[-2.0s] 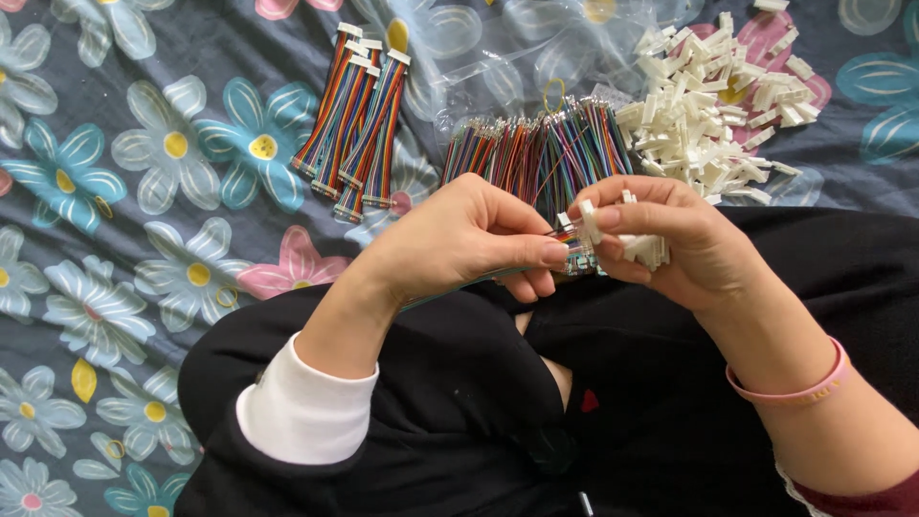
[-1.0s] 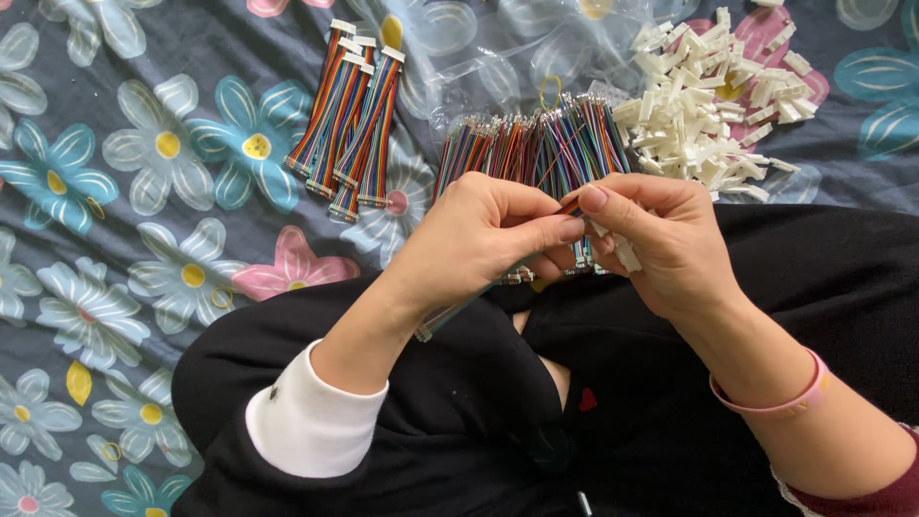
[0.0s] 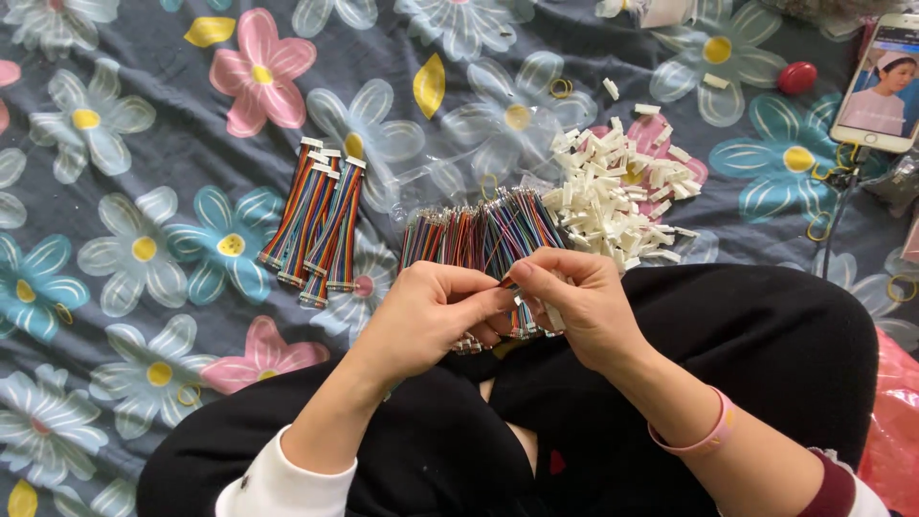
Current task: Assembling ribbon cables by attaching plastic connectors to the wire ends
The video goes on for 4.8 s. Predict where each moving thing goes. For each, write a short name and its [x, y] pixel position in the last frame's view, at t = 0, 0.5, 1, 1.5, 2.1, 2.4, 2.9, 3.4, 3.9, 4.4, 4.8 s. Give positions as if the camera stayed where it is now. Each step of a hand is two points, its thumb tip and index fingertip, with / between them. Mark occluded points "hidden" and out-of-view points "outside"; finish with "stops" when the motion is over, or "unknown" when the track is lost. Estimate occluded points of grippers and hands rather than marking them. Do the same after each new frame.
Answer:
rainbow ribbon cable: [452, 333] [443, 332] [425, 353] [426, 351] [426, 351] [426, 351] [429, 343] [424, 339] [428, 331] [429, 319] [441, 325]
handful of white plastic connectors: [551, 313] [556, 310] [571, 319] [573, 320] [571, 322] [567, 321] [552, 314] [549, 301] [555, 297] [561, 307] [565, 308]
white plastic connector: hidden [517, 277] [516, 299] [517, 300] [511, 301] [506, 306] [499, 301] [499, 301] [504, 290] stops
left hand: [512, 300]/[521, 307] [506, 293]/[519, 297] [494, 337]/[500, 344] [492, 333]/[500, 341] [492, 332]/[494, 341] [487, 331]/[491, 340] [488, 326]/[491, 339] [482, 318]/[485, 342] [484, 307]/[482, 318] [486, 293]/[489, 291] [472, 280]/[467, 290]
right hand: [521, 265]/[517, 284] [516, 288]/[499, 255] [527, 302]/[512, 291] [530, 303]/[517, 291] [521, 307]/[508, 295] [517, 311]/[508, 298] [505, 309]/[504, 299] [503, 308]/[502, 294] [507, 290]/[508, 279] stops

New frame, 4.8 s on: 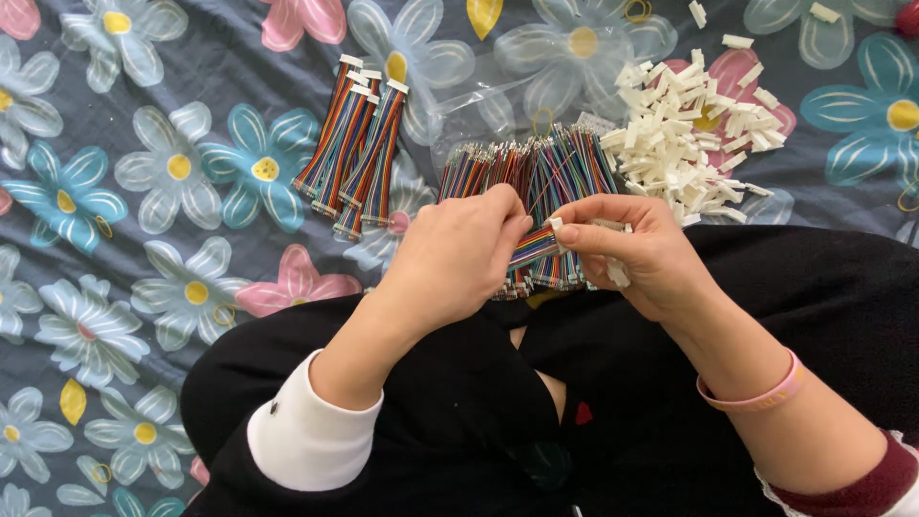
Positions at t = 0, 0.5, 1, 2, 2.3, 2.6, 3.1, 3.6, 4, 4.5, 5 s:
rainbow ribbon cable: [481, 264] [398, 166] [363, 179] stops
rainbow ribbon cable: hidden hidden hidden [528, 164] [561, 144] [496, 198] [532, 298] [532, 298] [523, 301] [533, 267] [525, 240]
handful of white plastic connectors: [615, 258] [618, 243] [617, 247] [610, 297] [623, 287] [600, 317] [651, 262] [642, 261] [633, 265] [635, 253] [620, 241]
white plastic connector: [557, 233] [460, 141] [417, 158] stops
left hand: [519, 219]/[511, 230] [438, 153]/[428, 143] [456, 219]/[443, 209] [570, 201]/[578, 205] [584, 225]/[596, 217] [492, 132]/[514, 124] [589, 256]/[604, 261] [599, 255]/[606, 249] [591, 254]/[596, 251] [598, 220]/[609, 220] [578, 207]/[586, 217]
right hand: [560, 235]/[557, 226] [587, 186]/[569, 195] [587, 191]/[565, 182] [547, 270]/[541, 263] [564, 253]/[561, 254] [525, 293]/[526, 310] [604, 205]/[580, 238] [606, 199]/[593, 232] [596, 197]/[581, 227] [606, 174]/[587, 183] [626, 157]/[566, 173]

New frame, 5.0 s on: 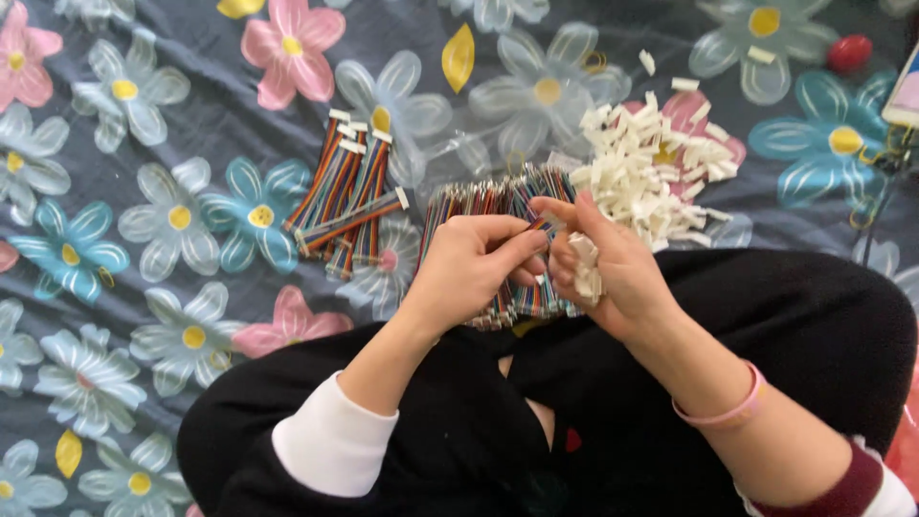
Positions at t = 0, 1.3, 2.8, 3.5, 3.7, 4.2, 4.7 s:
rainbow ribbon cable: [495, 273] [450, 309] [441, 321] [437, 322] [442, 316] [444, 316] [439, 305]
handful of white plastic connectors: [584, 269] [585, 292] [593, 301] [582, 292] [578, 289] [574, 290] [571, 277]
white plastic connector: hidden [520, 266] [525, 288] [518, 292] [516, 288] [516, 280] [512, 277]
left hand: [541, 240]/[550, 249] [525, 300]/[538, 298] [508, 313]/[508, 320] [502, 310]/[505, 319] [503, 309]/[505, 317] [504, 297]/[509, 307] [508, 289]/[509, 307]
right hand: [582, 193]/[531, 209] [545, 273]/[530, 262] [549, 294]/[530, 274] [538, 296]/[525, 279] [535, 292]/[526, 276] [527, 282]/[522, 271] [517, 281]/[516, 268]

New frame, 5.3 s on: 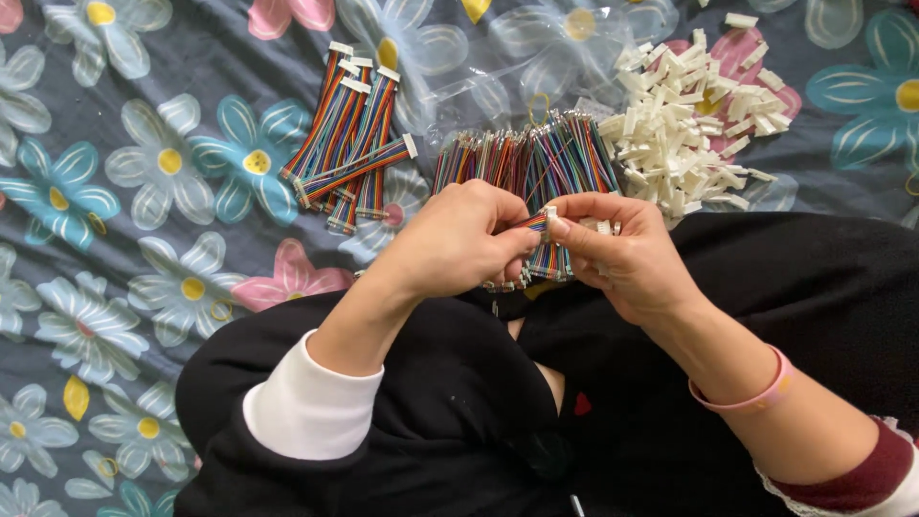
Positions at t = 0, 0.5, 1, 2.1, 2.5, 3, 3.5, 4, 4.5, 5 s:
rainbow ribbon cable: [467, 251] [475, 258] [464, 255] [359, 147] stops
rainbow ribbon cable: hidden hidden hidden hidden [460, 208] [501, 131] [541, 127] [461, 206] [489, 303] [495, 274]
handful of white plastic connectors: [603, 241] [610, 247] [603, 232] hidden hidden [560, 275] [588, 255] [594, 255] [600, 255] [607, 256]
white plastic connector: [550, 221] [552, 229] [553, 228] [398, 100] stops
left hand: [532, 236]/[528, 264] [523, 225]/[524, 246] [521, 227]/[529, 244] [490, 230]/[459, 233] [472, 226]/[441, 260] [509, 188]/[530, 204] [554, 204]/[573, 191] [431, 109]/[457, 96] [565, 257]/[574, 255] [563, 226]/[574, 234]
right hand: [550, 226]/[549, 216] [557, 231]/[555, 218] [554, 234]/[552, 222] [498, 314]/[486, 303] [494, 320]/[490, 308] [560, 254]/[527, 252] [542, 231]/[533, 228] [507, 299]/[495, 302] [562, 208]/[549, 219] [565, 182]/[555, 190]

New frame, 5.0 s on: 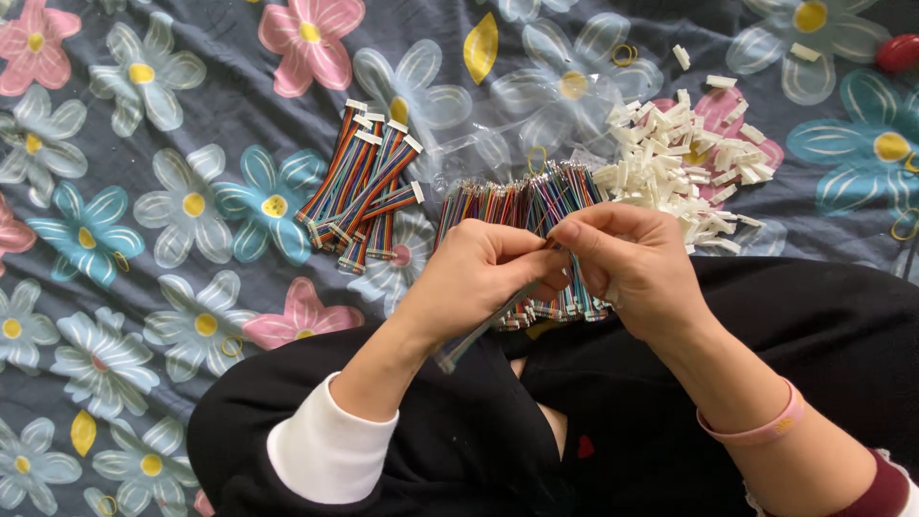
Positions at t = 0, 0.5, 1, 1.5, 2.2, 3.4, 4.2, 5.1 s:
rainbow ribbon cable: [503, 307] [508, 310] [502, 312] [500, 315] [479, 281] [456, 318] [456, 315] [451, 308]
handful of white plastic connectors: [609, 290] [618, 286] [617, 289] [602, 297] [590, 274] [611, 305] [610, 306] [589, 283]
white plastic connector: hidden hidden hidden hidden [555, 239] [544, 278] [543, 285] [534, 280]
left hand: [566, 263]/[577, 269] [573, 264]/[587, 262] [571, 258]/[582, 259] [571, 260]/[583, 261] [556, 243]/[565, 251] [528, 311]/[531, 316] [524, 308]/[525, 314] [520, 305]/[521, 310]
right hand: [567, 221]/[558, 228] [572, 214]/[562, 242] [579, 214]/[564, 259] [566, 232]/[549, 241] [569, 234]/[545, 219] [552, 279]/[543, 277] [555, 284]/[544, 277] [542, 284]/[539, 274]

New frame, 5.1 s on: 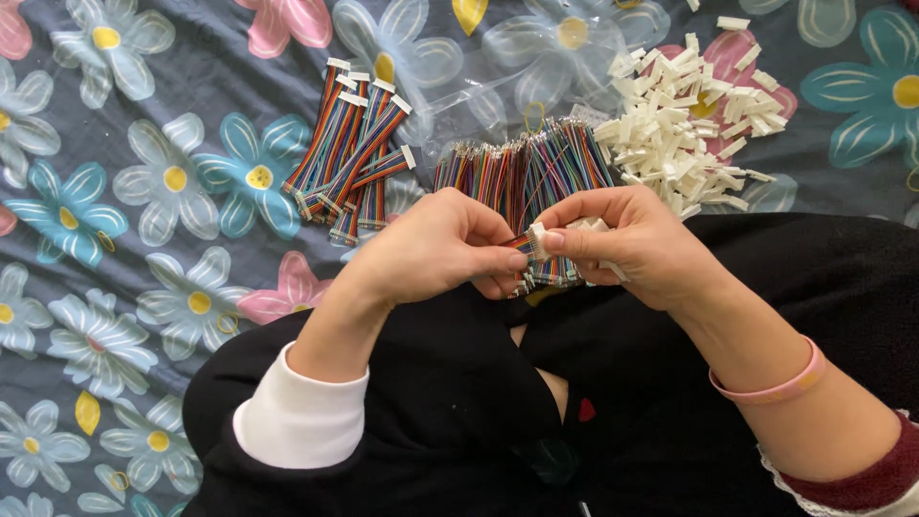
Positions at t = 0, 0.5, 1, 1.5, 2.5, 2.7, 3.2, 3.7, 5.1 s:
rainbow ribbon cable: [452, 273] [454, 265] [454, 255] [451, 250] [454, 253] [456, 258] [448, 261] [354, 152] [354, 152]
handful of white plastic connectors: [597, 241] [585, 231] [588, 225] [595, 234] [598, 236] [599, 236] [590, 233] [628, 205] [558, 289]
white plastic connector: [538, 241] [532, 235] [536, 221] [543, 218] [549, 216] [549, 216] [540, 226] [355, 84] [355, 84]
left hand: [525, 266]/[526, 271] [526, 259]/[529, 268] [517, 236]/[518, 261] [528, 233]/[525, 250] [531, 216]/[527, 228] [534, 219]/[527, 232] [524, 222]/[528, 238] [487, 219]/[464, 211] [496, 183]/[494, 188]
right hand: [548, 243]/[545, 234] [546, 242]/[543, 232] [542, 231]/[541, 215] [544, 219]/[545, 211] [552, 216]/[550, 209] [552, 218]/[551, 213] [544, 230]/[545, 223] [626, 132]/[580, 156] [510, 236]/[496, 281]

